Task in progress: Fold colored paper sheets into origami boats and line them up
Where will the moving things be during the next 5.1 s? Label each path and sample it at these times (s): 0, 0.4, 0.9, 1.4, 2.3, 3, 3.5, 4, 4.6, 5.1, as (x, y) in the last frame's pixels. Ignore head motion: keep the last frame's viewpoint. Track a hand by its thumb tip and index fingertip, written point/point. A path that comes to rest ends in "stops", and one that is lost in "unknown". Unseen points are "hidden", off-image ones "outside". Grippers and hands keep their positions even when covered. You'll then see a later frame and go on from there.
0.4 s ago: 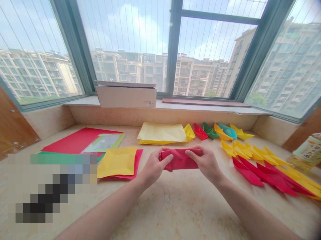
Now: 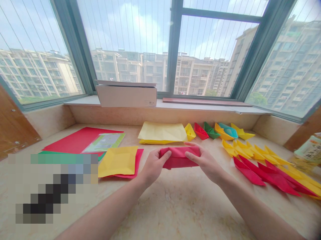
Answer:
red folded paper sheet: (179, 157) (179, 157) (179, 156) (179, 155) (180, 156) (182, 150) (180, 153) (180, 154) (177, 150) (183, 156)
left hand: (174, 151)/(174, 154) (173, 150)/(176, 151) (175, 152)/(175, 152) (172, 149)/(174, 151) (174, 153)/(174, 152) (172, 150)/(171, 149) (171, 150)/(172, 149) (169, 149)/(172, 151) (169, 148)/(169, 150) (183, 169)/(181, 169)
right hand: (186, 151)/(184, 144) (187, 150)/(185, 149) (186, 151)/(185, 150) (188, 153)/(182, 151) (188, 155)/(181, 152) (190, 149)/(186, 153) (191, 153)/(183, 151) (192, 159)/(188, 158) (193, 153)/(186, 147) (190, 149)/(193, 135)

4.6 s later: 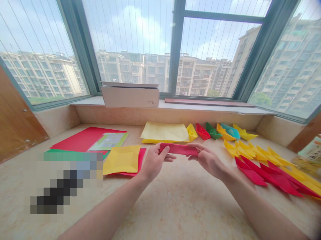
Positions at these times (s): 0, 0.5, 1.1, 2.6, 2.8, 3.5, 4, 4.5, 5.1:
red folded paper sheet: (179, 149) (185, 156) (187, 167) (188, 152) (190, 158) (186, 157) (188, 157) (186, 150) (175, 156)
left hand: (172, 147)/(171, 149) (185, 168)/(183, 167) (191, 175)/(193, 181) (192, 166)/(190, 176) (189, 170)/(187, 178) (190, 172)/(188, 177) (190, 173)/(188, 177) (178, 153)/(178, 159) (173, 153)/(179, 150)
right hand: (195, 152)/(187, 146) (192, 148)/(195, 135) (192, 152)/(188, 155) (185, 150)/(177, 155) (213, 136)/(205, 140) (199, 142)/(192, 150) (188, 152)/(180, 157) (194, 145)/(191, 148) (180, 162)/(175, 172)

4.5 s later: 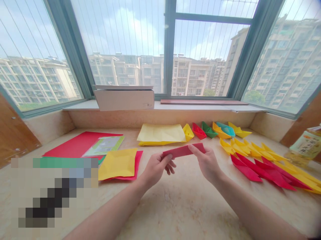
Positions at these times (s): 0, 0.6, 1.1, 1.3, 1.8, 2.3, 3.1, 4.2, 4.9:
red folded paper sheet: (182, 151) (170, 158) (174, 168) (178, 172) (176, 175) (176, 176) (178, 171) (172, 158) (176, 159)
left hand: (173, 154)/(174, 160) (168, 155)/(174, 151) (181, 162)/(179, 167) (181, 162)/(183, 164) (178, 159)/(182, 161) (172, 154)/(179, 163) (176, 156)/(178, 158) (169, 151)/(169, 148) (175, 156)/(175, 152)
right hand: (189, 146)/(186, 149) (175, 163)/(171, 174) (180, 154)/(175, 159) (179, 155)/(175, 157) (179, 160)/(174, 156) (183, 163)/(173, 160) (180, 159)/(177, 146) (182, 168)/(172, 158) (178, 173)/(172, 169)

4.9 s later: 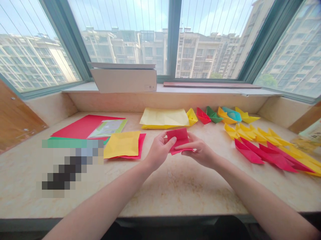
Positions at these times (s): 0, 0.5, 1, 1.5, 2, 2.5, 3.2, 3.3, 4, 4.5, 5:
red folded paper sheet: (179, 141) (183, 134) (178, 135) (179, 140) (179, 140) (179, 140) (181, 145) (181, 141) (181, 137) (182, 138) (184, 149)
left hand: (178, 137)/(178, 134) (182, 140)/(186, 136) (177, 135)/(178, 132) (177, 136)/(178, 138) (176, 136)/(179, 138) (174, 135)/(181, 139) (184, 146)/(185, 149) (184, 145)/(186, 148) (182, 141)/(183, 146) (179, 138)/(181, 146) (185, 145)/(188, 159)
right hand: (180, 153)/(175, 149) (182, 143)/(179, 142) (185, 138)/(186, 137) (183, 139)/(181, 136) (186, 139)/(184, 136) (187, 141)/(183, 141) (187, 138)/(183, 138) (186, 138)/(182, 135) (186, 135)/(186, 150) (190, 134)/(184, 151) (186, 139)/(183, 157)

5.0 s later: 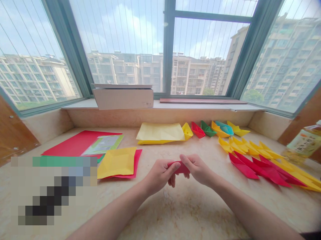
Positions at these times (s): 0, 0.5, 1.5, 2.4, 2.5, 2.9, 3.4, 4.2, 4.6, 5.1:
red folded paper sheet: (180, 167) (177, 165) (176, 156) (174, 154) (175, 156) (174, 156) (175, 154) (173, 155) (172, 152) (181, 152)
left hand: (181, 163)/(185, 177) (183, 165)/(184, 177) (175, 154)/(176, 167) (177, 157)/(178, 157) (175, 156)/(178, 158) (173, 154)/(176, 156) (169, 148)/(172, 151) (171, 150)/(179, 156) (172, 151)/(175, 149) (178, 159)/(179, 154)
right hand: (182, 156)/(180, 174) (178, 157)/(181, 172) (180, 154)/(181, 170) (175, 160)/(172, 161) (177, 159)/(173, 159) (180, 155)/(176, 152) (182, 152)/(179, 146) (177, 164)/(169, 157) (179, 162)/(172, 152) (189, 145)/(184, 143)

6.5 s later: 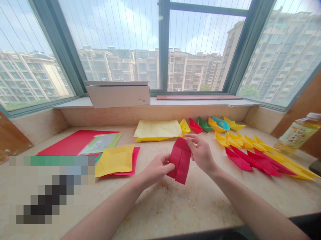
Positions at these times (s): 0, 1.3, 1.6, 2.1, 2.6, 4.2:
red folded paper sheet: (180, 160) (165, 148) (168, 150) (170, 150) (172, 152) (175, 164)
left hand: (178, 167)/(184, 162) (167, 147)/(168, 147) (170, 149)/(170, 152) (173, 152)/(172, 149) (173, 153)/(174, 148) unknown
right hand: (187, 138)/(184, 137) (180, 149)/(178, 150) (184, 145)/(182, 146) (183, 145)/(183, 147) (185, 142)/(183, 146) (182, 157)/(178, 153)

